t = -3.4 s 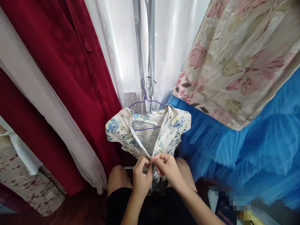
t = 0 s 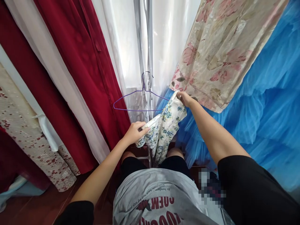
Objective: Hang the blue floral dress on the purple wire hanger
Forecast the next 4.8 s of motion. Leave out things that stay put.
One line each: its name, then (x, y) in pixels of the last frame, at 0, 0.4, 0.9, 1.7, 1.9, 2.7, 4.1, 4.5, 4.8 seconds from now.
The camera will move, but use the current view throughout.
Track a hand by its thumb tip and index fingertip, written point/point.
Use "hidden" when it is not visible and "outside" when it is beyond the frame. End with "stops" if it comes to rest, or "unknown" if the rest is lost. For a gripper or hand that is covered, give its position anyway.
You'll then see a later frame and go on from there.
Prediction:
blue floral dress: (164, 130) (151, 129) (150, 127) (145, 128) (116, 149) (149, 124) (156, 122) (150, 122) (153, 128)
purple wire hanger: (143, 99) (143, 99) (145, 94) (120, 96) (106, 110) (150, 87) (154, 96) stops
left hand: (149, 128)/(143, 133) (124, 121)/(122, 124) (123, 95)/(123, 94) (119, 93)/(120, 100) (122, 96)/(124, 101) unknown
right hand: (173, 96)/(176, 96) (159, 96)/(164, 97) (162, 100)/(163, 100) (157, 96)/(152, 102) (149, 127)/(140, 110) (170, 104)/(171, 89) (160, 126)/(163, 130) (157, 93)/(159, 97) (158, 98)/(157, 102)

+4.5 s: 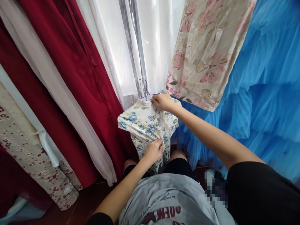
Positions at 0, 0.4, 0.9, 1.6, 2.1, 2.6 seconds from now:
blue floral dress: (149, 128) (152, 134) (149, 129) (164, 139) (163, 151) (159, 147)
left hand: (162, 147)/(164, 147) (150, 106)/(153, 105) (117, 114)/(117, 115) (158, 126)/(157, 123) (162, 147)/(165, 142) (136, 147)/(132, 145)
right hand: (153, 100)/(155, 104) (154, 105)/(154, 109) (152, 124)/(153, 128) unknown

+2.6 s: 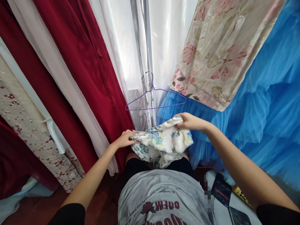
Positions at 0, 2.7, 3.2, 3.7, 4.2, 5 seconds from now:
blue floral dress: (160, 142) hidden hidden (150, 128) (153, 128) (154, 127)
purple wire hanger: (154, 97) hidden hidden (146, 98) (142, 100) (142, 100)
right hand: (176, 127)/(171, 123) (163, 198)/(143, 159) (160, 152)/(149, 139) (155, 134)/(155, 130) (154, 131)/(155, 131) (158, 129)/(157, 129)

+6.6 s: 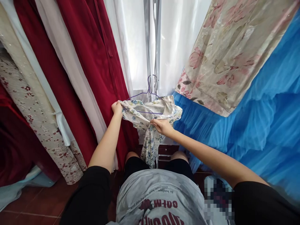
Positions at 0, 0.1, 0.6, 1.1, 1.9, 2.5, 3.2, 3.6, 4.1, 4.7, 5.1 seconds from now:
blue floral dress: (151, 125) (152, 127) (165, 143) (174, 145) (155, 130) (156, 127) (153, 127) (125, 143) (160, 125) (160, 126) (159, 132)
purple wire hanger: (149, 100) (149, 100) (149, 100) (149, 100) (149, 100) (152, 95) (128, 93) (129, 109) (167, 87) (162, 92) (161, 97)
left hand: (120, 100)/(123, 102) (123, 107)/(126, 109) (159, 118)/(158, 121) (172, 143)/(172, 143) (129, 124)/(125, 126) (132, 96)/(134, 93) (127, 90)/(127, 99) (154, 88)/(156, 101) (129, 100)/(141, 99) (144, 123)/(143, 119) (148, 131)/(146, 125)
right hand: (152, 124)/(150, 125) (152, 126)/(150, 127) (160, 140)/(156, 133) (178, 129)/(175, 130) (163, 100)/(164, 99) (167, 101)/(169, 100) (169, 86)/(163, 98) (161, 110)/(165, 116) (193, 95)/(195, 99) (189, 95)/(189, 98) (190, 100)/(192, 98)

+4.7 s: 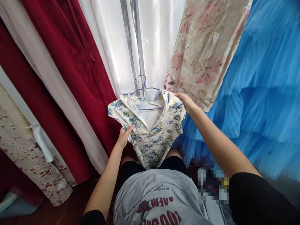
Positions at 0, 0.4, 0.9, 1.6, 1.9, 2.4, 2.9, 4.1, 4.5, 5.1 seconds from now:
blue floral dress: (150, 128) (150, 133) (146, 131) (152, 129) (145, 127) (148, 133) (150, 127) (165, 132) (169, 144) (150, 140)
left hand: (135, 126)/(133, 122) (139, 134)/(137, 128) (134, 135)/(132, 131) (154, 145)/(154, 145) (158, 149)/(159, 145) (149, 111)/(150, 107) (135, 89)/(137, 92) (159, 121)/(159, 113) (160, 126)/(171, 129) unknown
right hand: (174, 95)/(175, 98) (176, 100)/(177, 98) (150, 143)/(153, 142) (155, 134)/(154, 134) (153, 104)/(151, 105) (154, 96)/(152, 97) (150, 115)/(150, 116) (154, 126)/(152, 127) (161, 135)/(161, 135) (154, 119)/(154, 118)

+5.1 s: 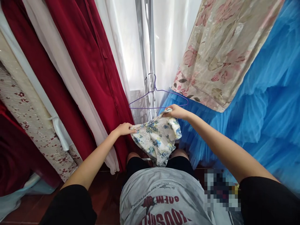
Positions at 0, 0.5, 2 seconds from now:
blue floral dress: (158, 137) (149, 132) (159, 126)
right hand: (163, 116)/(163, 116) (157, 110)/(162, 113) unknown

